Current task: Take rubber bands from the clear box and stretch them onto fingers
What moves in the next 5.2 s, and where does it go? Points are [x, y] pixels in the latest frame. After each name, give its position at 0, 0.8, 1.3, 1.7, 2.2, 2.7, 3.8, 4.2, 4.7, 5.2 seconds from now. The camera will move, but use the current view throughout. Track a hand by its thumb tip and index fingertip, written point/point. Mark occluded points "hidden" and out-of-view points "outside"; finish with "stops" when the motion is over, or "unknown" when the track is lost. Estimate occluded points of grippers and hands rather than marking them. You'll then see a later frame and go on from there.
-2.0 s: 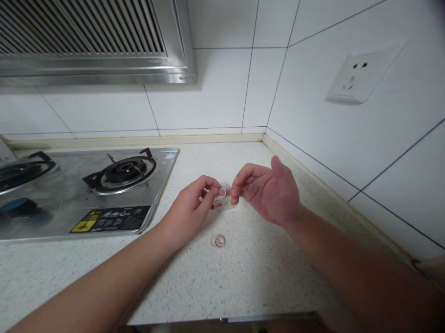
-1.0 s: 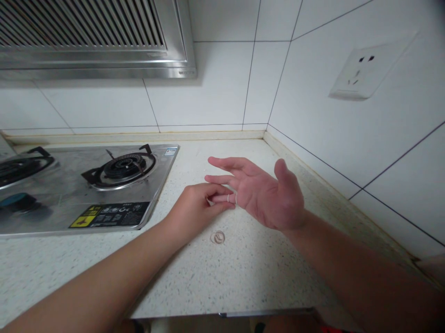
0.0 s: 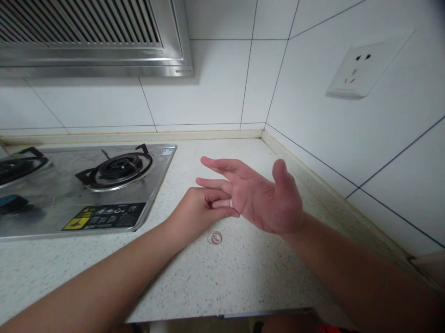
pink rubber band: hidden hidden [219, 226] [219, 220] [211, 187] [217, 189] [219, 191] [227, 193] [231, 195] [232, 198]
left hand: [240, 213]/[241, 207] [217, 241]/[219, 246] [217, 224]/[218, 229] [214, 223]/[215, 226] [212, 185]/[210, 192] [218, 188]/[214, 181] [218, 193]/[221, 188] [230, 203]/[232, 186] [235, 205]/[234, 188] [239, 205]/[238, 198]
right hand: [280, 151]/[214, 166] [281, 144]/[226, 161] [271, 148]/[221, 168] [269, 149]/[222, 171] [284, 143]/[229, 161] [286, 144]/[229, 159] [290, 143]/[230, 163] [287, 146]/[222, 166] [283, 147]/[219, 167] [280, 151]/[216, 170]

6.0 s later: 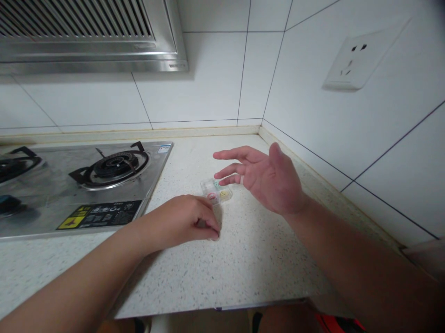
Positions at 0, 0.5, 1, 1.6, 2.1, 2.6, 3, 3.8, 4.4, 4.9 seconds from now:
pink rubber band: [216, 237] [216, 220] [208, 184] [215, 185] [219, 187] [223, 192] [227, 193] hidden hidden hidden
pink rubber band: [209, 233] [209, 233] [209, 233] [209, 233] [209, 233] [209, 233] [209, 233] [209, 233] [206, 235] [209, 186]
left hand: [221, 238]/[220, 240] [214, 218]/[212, 222] [210, 180]/[210, 186] [214, 180]/[217, 181] [221, 192]/[222, 189] [233, 202]/[232, 186] [230, 197]/[233, 193] [213, 201]/[208, 202] [207, 233]/[208, 237] [211, 187]/[212, 192]
right hand: [279, 134]/[223, 157] [276, 136]/[223, 159] [270, 141]/[217, 168] [271, 140]/[222, 164] [272, 140]/[219, 166] [272, 142]/[214, 167] [275, 143]/[214, 168] [282, 134]/[224, 159] [280, 134]/[228, 158] [279, 137]/[226, 161]

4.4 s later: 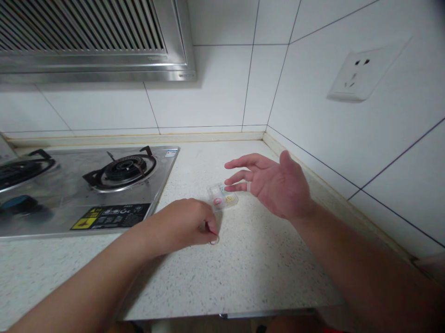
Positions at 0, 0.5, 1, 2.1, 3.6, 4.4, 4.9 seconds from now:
pink rubber band: [214, 240] [219, 192] [220, 192] [231, 197] hidden hidden hidden
pink rubber band: [213, 238] [213, 238] [213, 238] [213, 238] [212, 241] [217, 193] [223, 192]
left hand: [214, 238]/[215, 243] [219, 192]/[220, 197] [220, 189]/[224, 191] [237, 208]/[235, 193] [216, 239]/[217, 244] [220, 190]/[218, 194] [225, 194]/[223, 191]
right hand: [288, 143]/[237, 165] [287, 147]/[235, 169] [290, 146]/[238, 166] [286, 154]/[227, 171] [277, 148]/[233, 164] [273, 150]/[230, 169] [278, 148]/[234, 166]

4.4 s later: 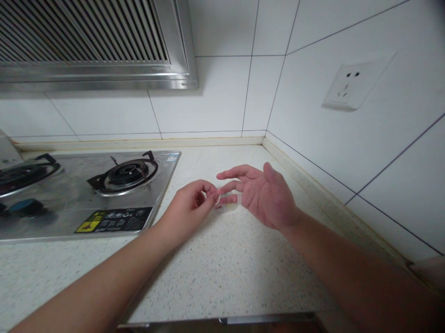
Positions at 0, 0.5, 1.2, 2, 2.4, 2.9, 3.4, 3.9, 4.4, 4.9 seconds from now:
pink rubber band: [217, 197] [223, 197] [228, 206] [229, 209] [229, 208] [229, 207] hidden hidden hidden hidden
left hand: [220, 194]/[218, 198] [224, 199]/[223, 196] [241, 218]/[242, 204] [240, 220]/[243, 205] [239, 216]/[241, 204] [238, 216]/[242, 205] [212, 184]/[212, 171] [228, 201]/[232, 205] [232, 213]/[232, 211] [231, 206]/[231, 202]
right hand: [270, 157]/[230, 175] [274, 155]/[233, 172] [265, 166]/[215, 182] [265, 170]/[213, 184] [263, 173]/[212, 186] [266, 177]/[213, 188] [221, 236]/[232, 236] [212, 265]/[226, 254] [210, 274]/[220, 259] [212, 263]/[223, 252]

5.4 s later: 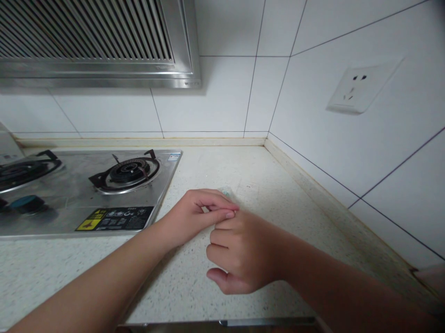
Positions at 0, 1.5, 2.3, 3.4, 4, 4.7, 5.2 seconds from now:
thin pink rubber band: hidden hidden hidden hidden [220, 209] [219, 192] [220, 190]
left hand: [234, 214]/[240, 214] [231, 208]/[241, 201] [213, 197]/[218, 198] [219, 207]/[217, 213] [222, 209]/[220, 210] [220, 190]/[216, 198] [222, 189]/[218, 186]
right hand: [212, 272]/[223, 262] [216, 271]/[228, 262] [236, 201]/[227, 189] [237, 201]/[231, 199] [236, 202]/[230, 200] [235, 208]/[223, 199] [233, 215]/[218, 192]

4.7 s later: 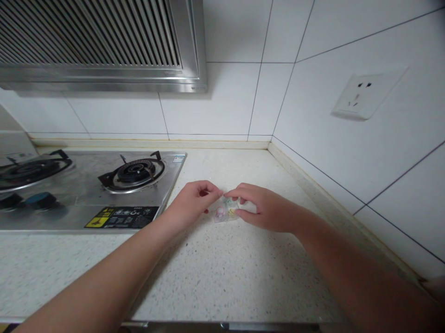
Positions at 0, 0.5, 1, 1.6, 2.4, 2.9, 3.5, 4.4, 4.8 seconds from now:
thin pink rubber band: [222, 194] [225, 192] [226, 192] [224, 191] [225, 190] [230, 197] [233, 200] [235, 206] [237, 216]
left hand: [224, 192]/[220, 200] [226, 192]/[222, 188] [228, 195]/[226, 192] [226, 189]/[222, 190] [225, 194]/[225, 186] [232, 202]/[230, 195] [234, 204]/[231, 192] [236, 209]/[234, 206] [243, 223]/[239, 219]
right hand: [238, 211]/[226, 201] [236, 217]/[222, 195] [238, 217]/[221, 202] [250, 184]/[241, 173] [268, 176]/[240, 169] [262, 184]/[232, 176] [266, 183]/[224, 174] [268, 184]/[221, 171] [267, 194]/[210, 180]

